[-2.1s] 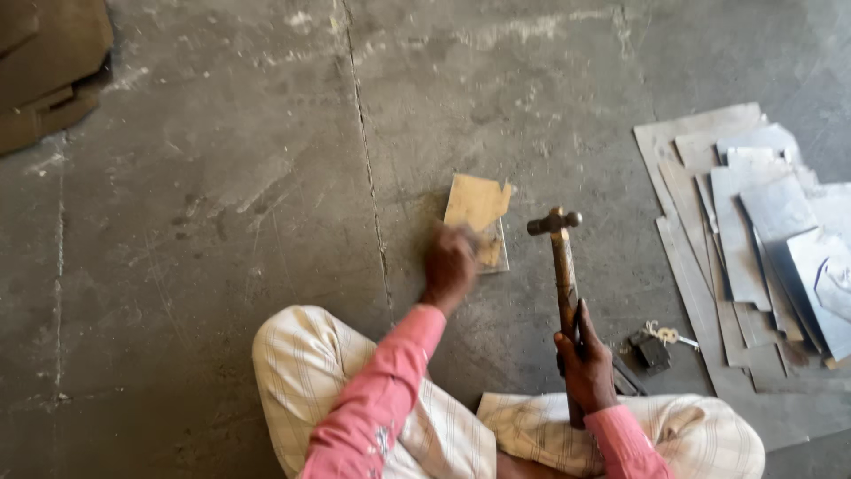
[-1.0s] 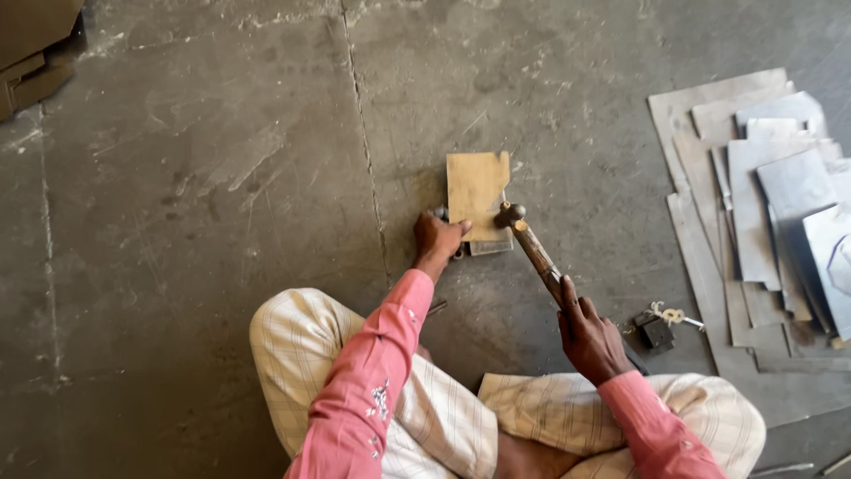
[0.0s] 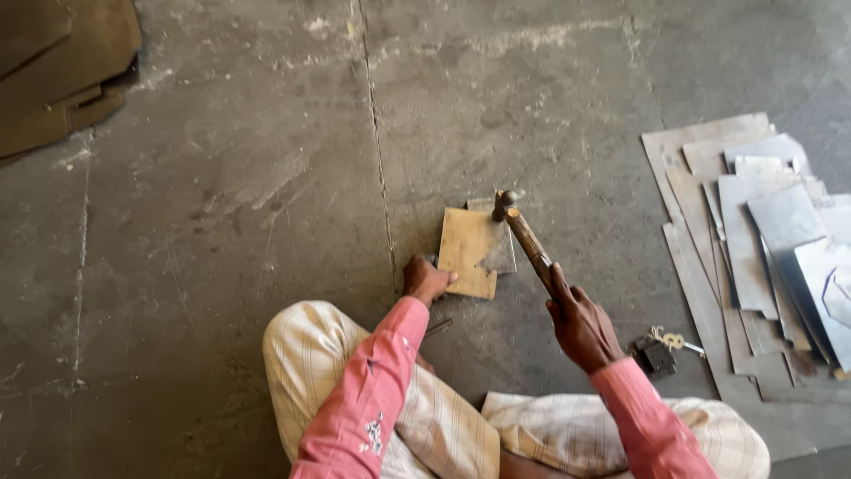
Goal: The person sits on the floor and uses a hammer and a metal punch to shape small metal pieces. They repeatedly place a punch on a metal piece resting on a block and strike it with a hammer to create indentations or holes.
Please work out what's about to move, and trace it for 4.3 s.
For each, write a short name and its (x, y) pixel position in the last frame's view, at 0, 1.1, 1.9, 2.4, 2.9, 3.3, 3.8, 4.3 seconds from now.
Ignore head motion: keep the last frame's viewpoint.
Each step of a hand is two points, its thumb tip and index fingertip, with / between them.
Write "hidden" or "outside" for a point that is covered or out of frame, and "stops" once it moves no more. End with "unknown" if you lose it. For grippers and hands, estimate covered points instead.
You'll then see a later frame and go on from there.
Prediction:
ball-peen hammer with wooden handle: (543, 266) (567, 304) stops
metal plate with V-shaped notch: (469, 251) (540, 302) (497, 268) (490, 257) (482, 255) (507, 287) (516, 300) (510, 291)
left hand: (457, 271)/(433, 262) (514, 309)/(522, 301) (486, 278)/(487, 258) (479, 264)/(479, 246) (474, 262)/(472, 245) (494, 287)/(491, 273) (496, 291)/(496, 287) (476, 254)/(472, 253)
right hand: (553, 302)/(562, 262) (570, 325)/(574, 305) outside outside outside (709, 398)/(724, 385) (540, 301)/(553, 292) (534, 299)/(538, 289)

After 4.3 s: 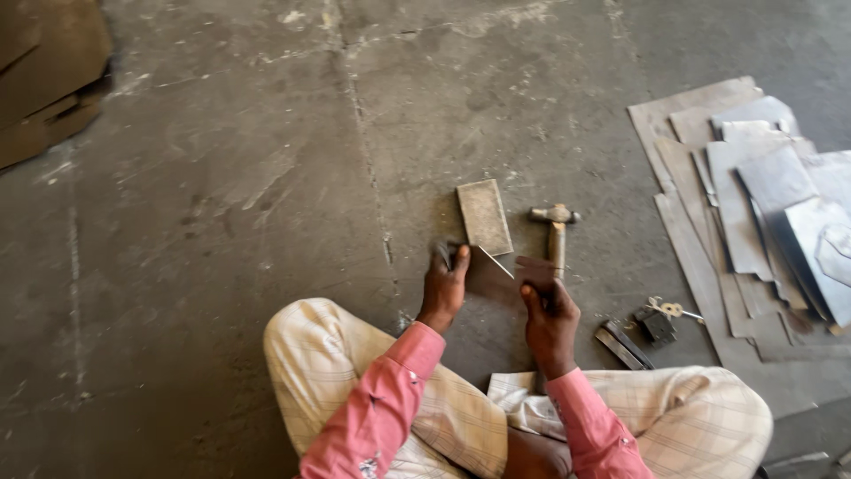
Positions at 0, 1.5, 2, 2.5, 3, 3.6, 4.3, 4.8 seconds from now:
ball-peen hammer with wooden handle: (556, 273) (556, 273) (551, 288) (525, 281) (496, 267) (511, 212) (543, 344) (527, 325)
metal plate with V-shaped notch: (497, 279) (396, 224) stops
dark flat chisel: (618, 349) (534, 328) (397, 224) (401, 227) (397, 221) (396, 190) (430, 298) (430, 298)
left hand: (462, 246)/(458, 245) (532, 349)/(532, 323) (418, 236)/(411, 223) (417, 233)/(410, 227) (409, 221)/(406, 220) (409, 196)/(402, 191) (413, 277)/(401, 266) (396, 262)/(370, 240)
right hand: (521, 285)/(524, 276) (555, 308)/(566, 303) (538, 306)/(548, 290) (531, 319)/(541, 278) (509, 303)/(513, 257) (510, 262)/(534, 220) (540, 331)/(551, 322) (472, 242)/(499, 208)

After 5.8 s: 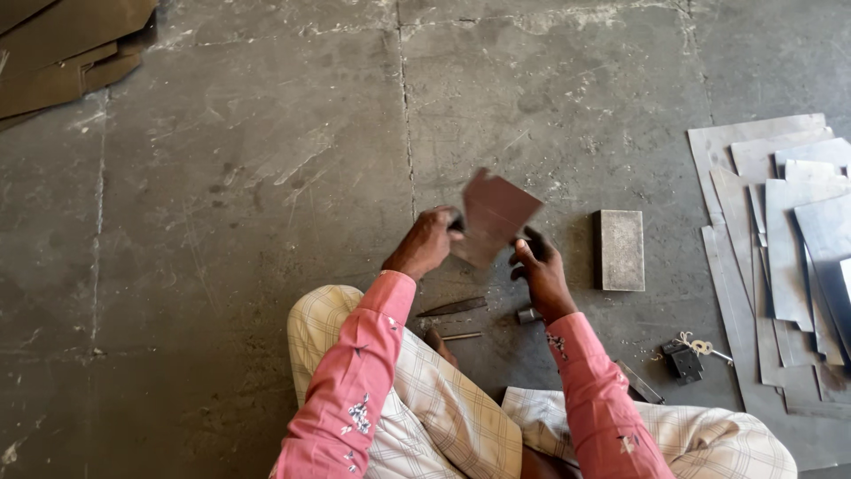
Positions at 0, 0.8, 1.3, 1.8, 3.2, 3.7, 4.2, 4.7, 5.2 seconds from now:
ball-peen hammer with wooden handle: (535, 319) (563, 348) (579, 364) (601, 341) (569, 370) (558, 365) stops
metal plate with V-shaped notch: (495, 217) (523, 231) (521, 225) (521, 225) (521, 225) (521, 233) (500, 208) (476, 219) (470, 221)
thin metal punch: (460, 335) (461, 241) (495, 216) (497, 217) (496, 245) (492, 229) (432, 208) (465, 210) (480, 216)
left hand: (463, 233)/(462, 221) (467, 258)/(461, 239) (497, 231)/(491, 222) (495, 229)/(499, 220) (500, 243)/(497, 236) (494, 241)/(498, 238) (455, 211)/(455, 211) (480, 218)/(478, 217) (492, 227)/(490, 221)
right hand: (522, 246)/(521, 240) (524, 251)/(514, 254) (564, 369)/(575, 360) (586, 382)/(590, 377) (564, 365)/(569, 377) (555, 238)/(552, 242) (529, 234)/(523, 236) (501, 243)/(501, 246) (551, 359)/(556, 362)

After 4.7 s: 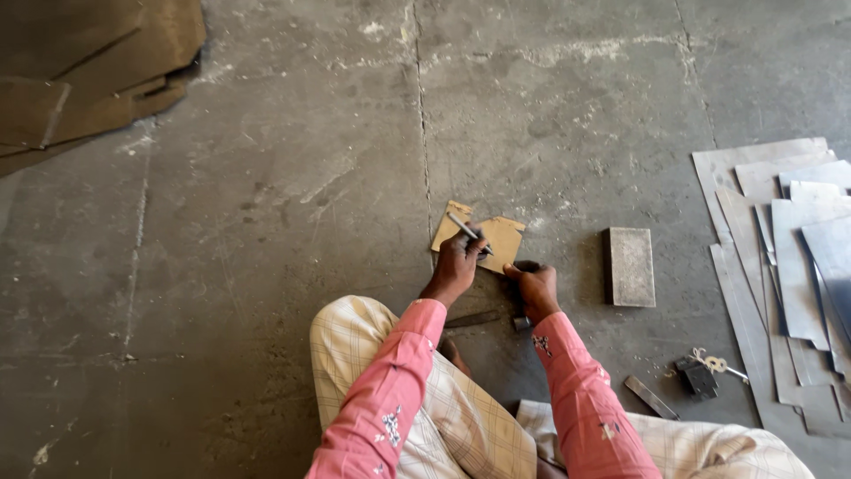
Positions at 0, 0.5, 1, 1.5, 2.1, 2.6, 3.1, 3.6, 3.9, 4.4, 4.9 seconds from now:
ball-peen hammer with wooden handle: (563, 383) (566, 386) (727, 394) (672, 401) (579, 408) (575, 400) (575, 400) (572, 393) (589, 358) (617, 259) (629, 273)
metal plate with V-shaped notch: (480, 241) (474, 243) (474, 243) (474, 243) (474, 243) (483, 243) (479, 246) (478, 212) (490, 218) stops
rectangular steel block: (630, 266) (630, 266) (630, 266) (630, 266) (630, 266) (633, 265) (574, 281) (532, 245) stops
thin metal punch: (469, 232) (484, 237) (506, 269) (503, 275) (437, 350) stops
left hand: (484, 240)/(482, 238) (496, 248)/(494, 243) (508, 268)/(509, 259) (495, 271)/(504, 264) (467, 288)/(460, 285) (473, 249)/(432, 223) (461, 231)/(446, 237) (464, 217)/(460, 211) (484, 225)/(469, 215) stops
right hand: (505, 265)/(505, 267) (555, 380)/(560, 384) (626, 375)/(626, 379) (626, 364)/(634, 365) (589, 407)/(601, 412) (602, 297)/(640, 267) (554, 319)/(582, 282) (560, 399)/(578, 386) (589, 403)/(603, 383) (599, 318)/(609, 314) (590, 312)/(603, 310)

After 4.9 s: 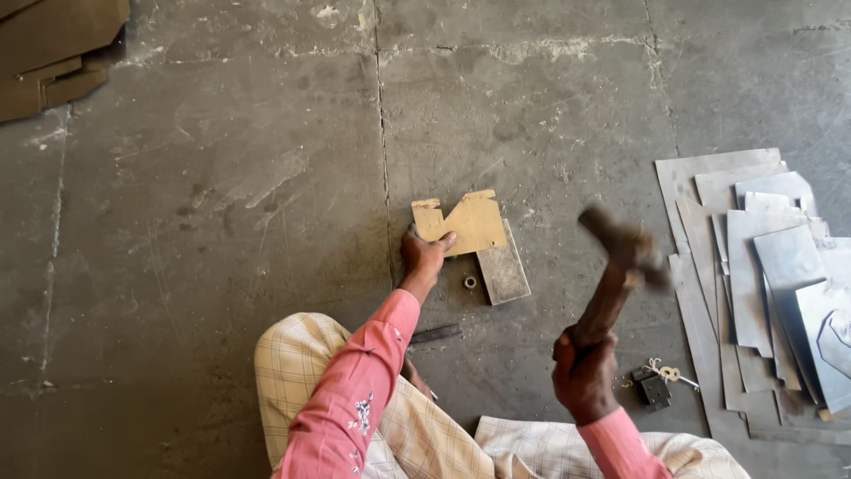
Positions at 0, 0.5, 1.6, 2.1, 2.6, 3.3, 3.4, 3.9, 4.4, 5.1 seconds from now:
ball-peen hammer with wooden handle: (605, 306) (543, 307) (602, 277) (552, 291) (538, 295) (566, 406) stops
metal plate with V-shaped notch: (460, 226) (458, 235) (465, 208) (466, 204) (465, 220) (534, 323) (550, 371) (598, 359) outside outside
shiny rectangular metal sheet: hidden hidden hidden hidden hidden outside outside outside outside (837, 343)
left hand: (454, 240)/(434, 231) (435, 227)/(430, 223) (464, 242)/(455, 236) (464, 243)/(456, 236) (465, 244)/(456, 236) (486, 281)/(486, 285) (492, 298)/(490, 310) (483, 317)/(479, 309) (453, 290)/(459, 296) (432, 273)/(434, 287)
right hand: (563, 340)/(576, 336) (543, 343)/(557, 340) (573, 330)/(573, 331) (544, 331)/(561, 327) (541, 330)/(555, 329) (610, 384)/(605, 358) (589, 369)/(572, 357) (653, 381)/(637, 370) (840, 424)/(813, 405) (797, 343)/outside

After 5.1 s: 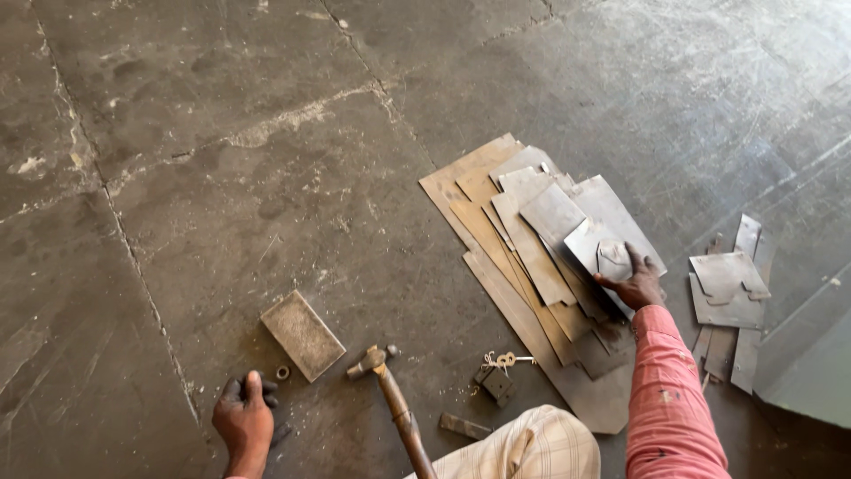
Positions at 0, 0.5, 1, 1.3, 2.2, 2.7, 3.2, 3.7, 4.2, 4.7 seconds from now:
ball-peen hammer with wooden handle: (404, 423) (404, 423) (404, 423) (406, 425) (412, 431) (360, 368) (329, 344) (343, 356) (355, 370) (373, 350)
small angular metal piece: (613, 253) (519, 272) (381, 344) (248, 413) (226, 384) (259, 354) (264, 352) (257, 323) (252, 327) (248, 343)
left hand: (253, 373)/(264, 385) (270, 365)/(274, 375) (298, 380)/(300, 373) (305, 370)/(311, 360) (272, 354)/(284, 346) (293, 339)/(290, 345) (297, 338)/(293, 343) (291, 335)/(286, 341) (285, 331)/(281, 334) (280, 325)/(259, 321)
right hand: (592, 275)/(626, 242) (525, 283)/(531, 275) (376, 326)/(385, 332) (333, 400)/(331, 389) (394, 438)/(407, 414) (373, 405)/(368, 359) (345, 369)/(333, 327) (361, 388)/(349, 347) (374, 402)/(362, 363) (381, 383)/(379, 339)

